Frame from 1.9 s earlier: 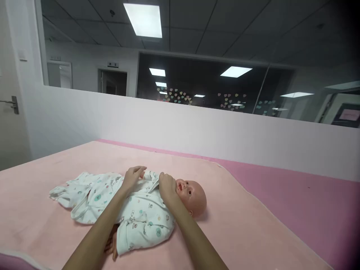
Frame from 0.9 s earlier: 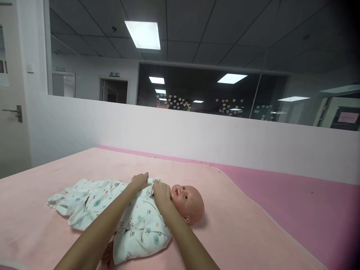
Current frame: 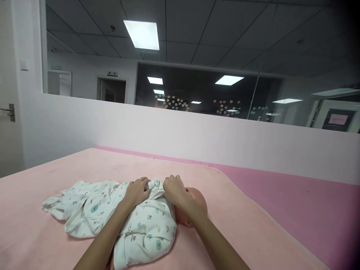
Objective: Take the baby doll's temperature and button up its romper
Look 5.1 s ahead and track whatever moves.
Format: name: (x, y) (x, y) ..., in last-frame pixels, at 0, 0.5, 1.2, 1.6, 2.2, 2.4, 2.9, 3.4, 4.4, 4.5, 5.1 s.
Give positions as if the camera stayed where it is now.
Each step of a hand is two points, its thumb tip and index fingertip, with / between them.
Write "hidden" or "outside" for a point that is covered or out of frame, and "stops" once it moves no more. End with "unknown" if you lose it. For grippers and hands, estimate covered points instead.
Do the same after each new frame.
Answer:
right hand: (168, 192)/(166, 195) (194, 176)/(192, 174) (194, 183)/(192, 185) (193, 185)/(189, 187) (192, 185)/(186, 188) (192, 185)/(186, 187) (193, 185)/(186, 189) (193, 184)/(188, 189) (195, 184)/(191, 183) (195, 184)/(191, 181) (194, 184)/(191, 180)

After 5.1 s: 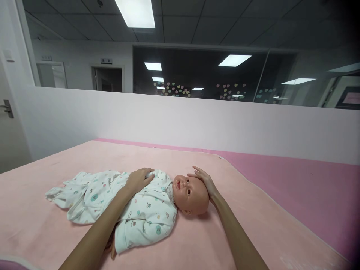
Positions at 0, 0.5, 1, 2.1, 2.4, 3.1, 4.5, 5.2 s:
thermometer with blue end: hidden hidden hidden hidden (162, 178) (168, 172) (158, 175) (158, 178)
left hand: (154, 174)/(154, 172) (150, 173)/(149, 168) (159, 174)/(159, 180) (157, 171)/(159, 173) (158, 176)/(161, 176) (155, 174)/(156, 173) (144, 171)/(143, 175) (142, 175)/(144, 176)
right hand: (195, 171)/(192, 167) (195, 171)/(189, 171) (208, 168)/(205, 165) (152, 193)/(154, 179) (163, 185)/(163, 171) (180, 177)/(182, 168) (175, 180)/(172, 177) (176, 182)/(173, 180)

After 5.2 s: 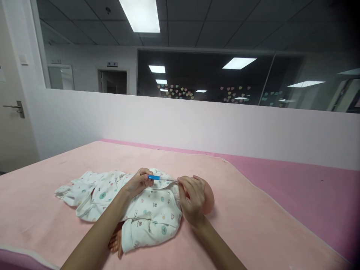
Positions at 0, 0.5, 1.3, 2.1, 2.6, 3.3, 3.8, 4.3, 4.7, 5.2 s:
thermometer with blue end: (163, 179) (162, 180) (164, 180) (167, 174) hidden hidden (202, 229) stops
left hand: (148, 176)/(149, 177) (147, 172)/(145, 183) (151, 177)/(150, 171) (154, 165)/(160, 167) (168, 185)/(170, 189) (164, 180)/(165, 184) (164, 176)/(164, 181) (164, 177)/(165, 181) (164, 182)/(167, 185) (166, 182)/(171, 183)
right hand: (182, 184)/(178, 182) (180, 185)/(177, 180) (182, 183)/(178, 181) (188, 182)/(185, 180) unknown

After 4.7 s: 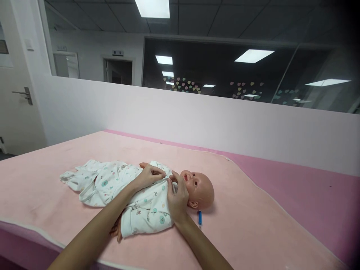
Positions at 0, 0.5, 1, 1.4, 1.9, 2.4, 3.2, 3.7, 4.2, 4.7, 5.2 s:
left hand: (166, 175)/(168, 178) (168, 175)/(172, 177) (167, 177)/(172, 177) (168, 179)/(171, 178) (168, 180)/(168, 182) (167, 179)/(168, 180) (167, 178)/(166, 183) (168, 182)/(168, 182) (168, 181)/(164, 185) stops
right hand: (171, 180)/(172, 173) (169, 181)/(167, 175) (169, 182)/(164, 180) stops

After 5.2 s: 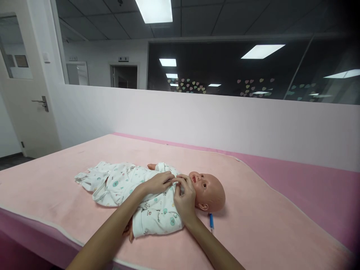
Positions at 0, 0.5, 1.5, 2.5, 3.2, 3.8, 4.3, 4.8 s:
left hand: (175, 180)/(171, 186) (175, 180)/(173, 185) (175, 185)/(175, 185) (173, 179)/(173, 185) (176, 179)/(175, 183) (164, 182)/(162, 184) (164, 178)/(161, 184) (164, 175)/(161, 183)
right hand: (180, 185)/(173, 182) (180, 185)/(173, 182) (181, 186)/(173, 182) (181, 184)/(174, 181) (178, 186)/(173, 183) (183, 183)/(177, 176) (178, 189)/(169, 181) (165, 181)/(165, 185)

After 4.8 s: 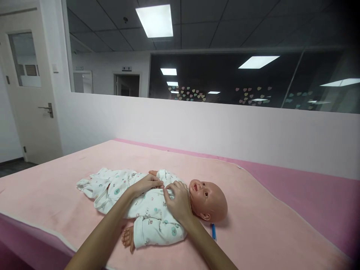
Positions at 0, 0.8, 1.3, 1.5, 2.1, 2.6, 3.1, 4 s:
left hand: (165, 182)/(162, 190) (159, 198)/(153, 195) (162, 190)/(158, 194) (160, 196)/(164, 190) (161, 196)/(161, 195) stops

